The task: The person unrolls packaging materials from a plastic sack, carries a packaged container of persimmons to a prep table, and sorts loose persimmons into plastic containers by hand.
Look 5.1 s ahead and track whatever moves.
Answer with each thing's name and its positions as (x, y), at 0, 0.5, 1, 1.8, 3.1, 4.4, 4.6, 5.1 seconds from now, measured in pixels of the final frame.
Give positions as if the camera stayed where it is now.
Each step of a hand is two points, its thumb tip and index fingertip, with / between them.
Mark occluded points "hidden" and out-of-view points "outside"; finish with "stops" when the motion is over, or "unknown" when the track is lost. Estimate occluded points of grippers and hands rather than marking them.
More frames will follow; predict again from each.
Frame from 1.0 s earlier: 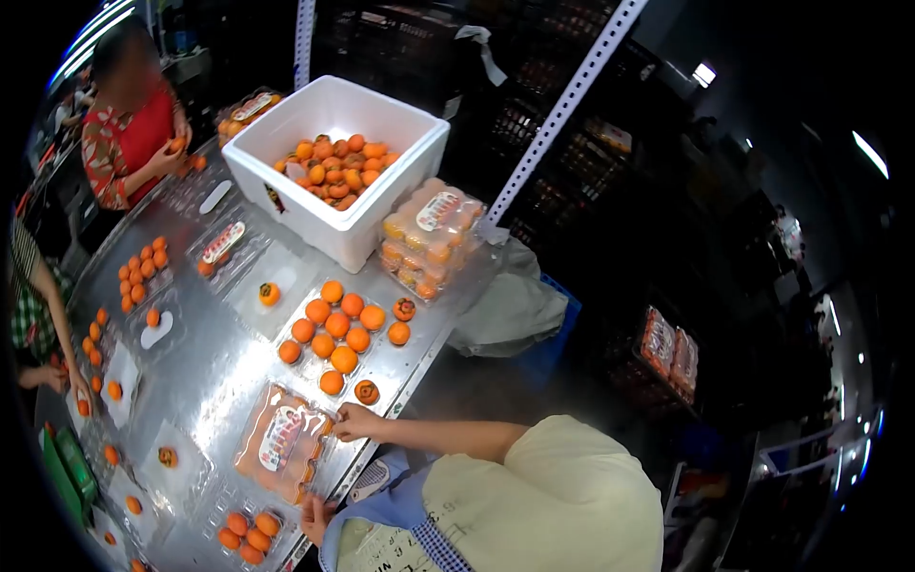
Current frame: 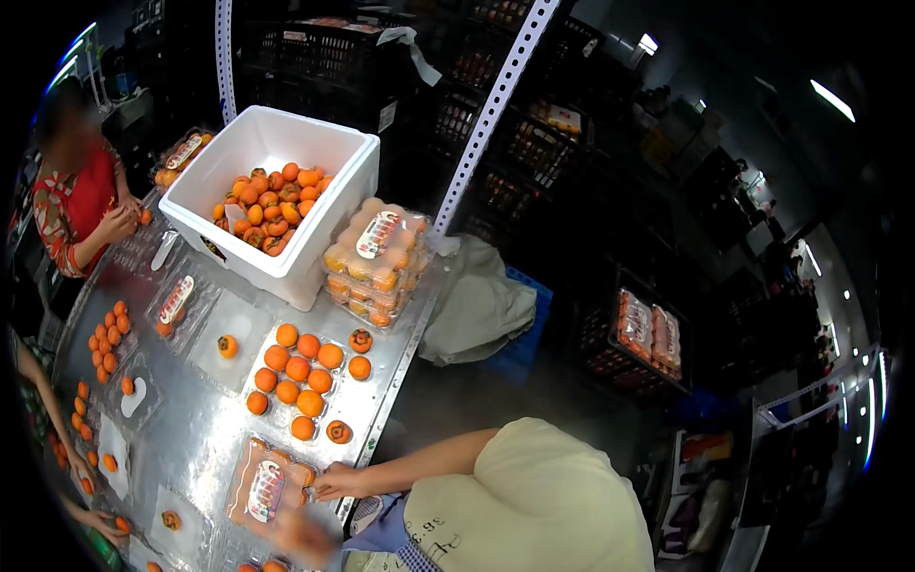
labeled clear plastic clamshell of persimmons: (270, 489) (271, 490) (269, 492) (270, 511) (373, 232) (376, 229) (376, 225) (374, 235)
left hand: (291, 512)/(293, 508) (295, 514)/(296, 511) (290, 548)/(293, 546) (279, 556)/(267, 538) (329, 274)/(341, 268) (369, 271)/(349, 270) (370, 269)/(349, 267) (368, 254)/(331, 268)
right hand: (308, 485)/(311, 485) (301, 485)/(309, 491) (319, 475)/(324, 473) (313, 463)/(304, 465) (430, 194)/(419, 197) (429, 238)/(431, 225) (416, 225)/(416, 215) (379, 189)/(399, 197)

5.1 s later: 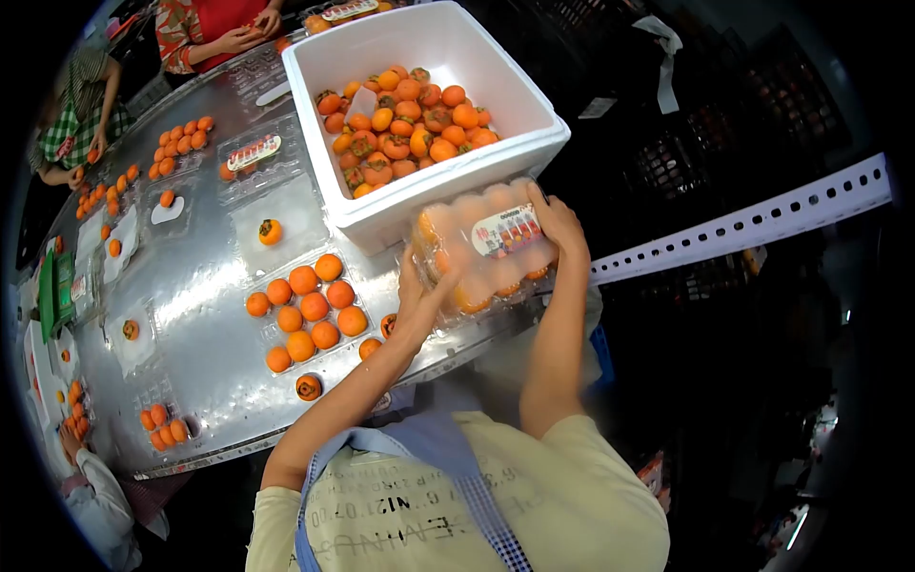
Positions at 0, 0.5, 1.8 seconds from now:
labeled clear plastic clamshell of persimmons: (486, 242) (481, 252) (471, 263)
left hand: (455, 271)/(412, 244) (438, 273)/(406, 251) (419, 288)/(399, 273)
right hand: (531, 192)/(548, 212) (528, 190)/(533, 211) (551, 269)/(547, 264)

